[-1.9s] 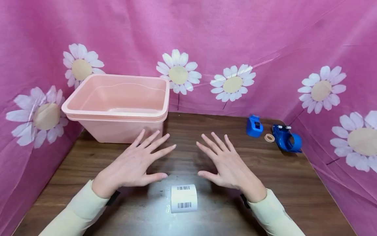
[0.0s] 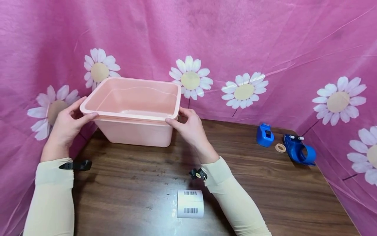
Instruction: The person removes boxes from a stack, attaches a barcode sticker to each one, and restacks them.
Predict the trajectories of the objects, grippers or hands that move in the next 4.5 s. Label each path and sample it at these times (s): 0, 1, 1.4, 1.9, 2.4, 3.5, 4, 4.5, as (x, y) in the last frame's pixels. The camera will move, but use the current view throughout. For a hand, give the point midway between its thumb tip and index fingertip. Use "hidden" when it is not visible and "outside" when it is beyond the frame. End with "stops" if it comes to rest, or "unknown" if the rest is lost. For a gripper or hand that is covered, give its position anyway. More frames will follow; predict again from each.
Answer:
left hand: (91, 105) (90, 104) (91, 104) (91, 104) (91, 105) (95, 107) (98, 112) (99, 113)
right hand: (174, 113) (173, 113) (175, 110) (175, 112) (175, 110) (176, 108) (177, 104) (178, 101)

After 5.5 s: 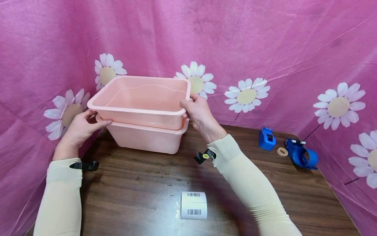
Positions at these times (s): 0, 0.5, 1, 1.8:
pink plastic bin: (141, 104) (142, 100) (141, 95) (149, 86)
right hand: (184, 99) (188, 92) (188, 85) (210, 70)

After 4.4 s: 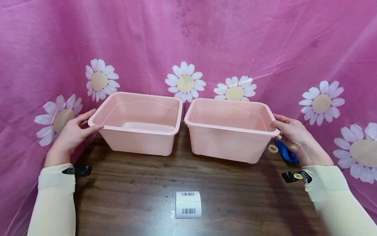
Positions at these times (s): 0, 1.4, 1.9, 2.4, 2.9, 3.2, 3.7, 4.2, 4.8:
white label backing sheet: (188, 205) (188, 205) (188, 205) (188, 205) (188, 205) (188, 205) (188, 205) (189, 202) (201, 142)
white barcode sticker: (188, 195) (188, 195) (188, 195) (188, 195) (188, 195) (188, 195) (188, 195) (189, 193) (201, 139)
left hand: (98, 118) (98, 118) (98, 118) (90, 115) (155, 176) (173, 196) (179, 207) (182, 209) (187, 151)
right hand: (275, 120) (270, 126) (268, 127) (282, 130) (253, 157) (227, 175) (208, 200) (202, 206) (217, 152)

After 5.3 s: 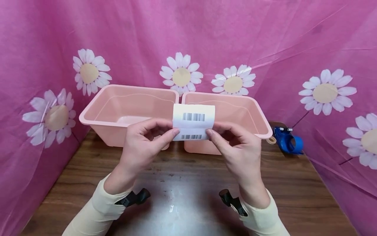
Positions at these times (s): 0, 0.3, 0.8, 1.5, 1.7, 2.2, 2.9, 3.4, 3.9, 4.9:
white label backing sheet: (193, 123) (193, 124) (199, 124) (196, 126) (194, 125) (196, 128) (196, 127) (195, 128) (193, 130) (187, 147)
white barcode sticker: (194, 116) (194, 117) (199, 115) (196, 117) (195, 116) (199, 120) (198, 124) (196, 124) (194, 125) (194, 139)
left hand: (179, 130) (182, 132) (182, 131) (181, 130) (181, 130) (185, 136) (191, 144) (192, 146) (193, 146) (179, 147)
right hand: (212, 130) (211, 132) (217, 128) (215, 130) (218, 125) (206, 133) (200, 139) (199, 140) (197, 142) (206, 139)

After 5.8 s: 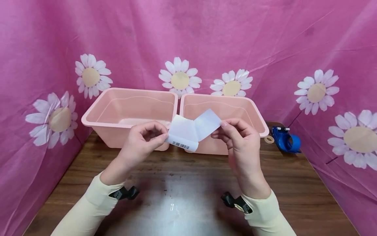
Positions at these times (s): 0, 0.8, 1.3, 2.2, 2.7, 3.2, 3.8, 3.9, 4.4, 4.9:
white label backing sheet: (183, 134) (189, 164) (191, 184) (192, 190) stops
white barcode sticker: (207, 125) (222, 138) (223, 136) (211, 129) (199, 128) (195, 127) (197, 124) (200, 124) (204, 128) (203, 130)
left hand: (170, 137) (182, 160) (186, 182) (195, 146) (206, 136) (201, 132) (197, 132) stops
right hand: (226, 122) (241, 134) (242, 133) (229, 126) (211, 135) (204, 138) (203, 138) (205, 137) (223, 125) (221, 129)

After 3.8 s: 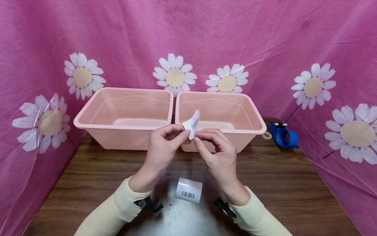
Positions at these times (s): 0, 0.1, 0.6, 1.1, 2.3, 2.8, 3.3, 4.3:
white barcode sticker: (192, 123) (196, 123) (199, 127) (198, 129) (141, 140) (128, 140) (125, 137) (126, 134)
left hand: (193, 132) (192, 132) (191, 134) (191, 133) (136, 144) (122, 145) (120, 143) (121, 141)
right hand: (198, 138) (201, 136) (219, 123) (217, 127) (153, 146) (139, 143) (135, 140) (134, 138)

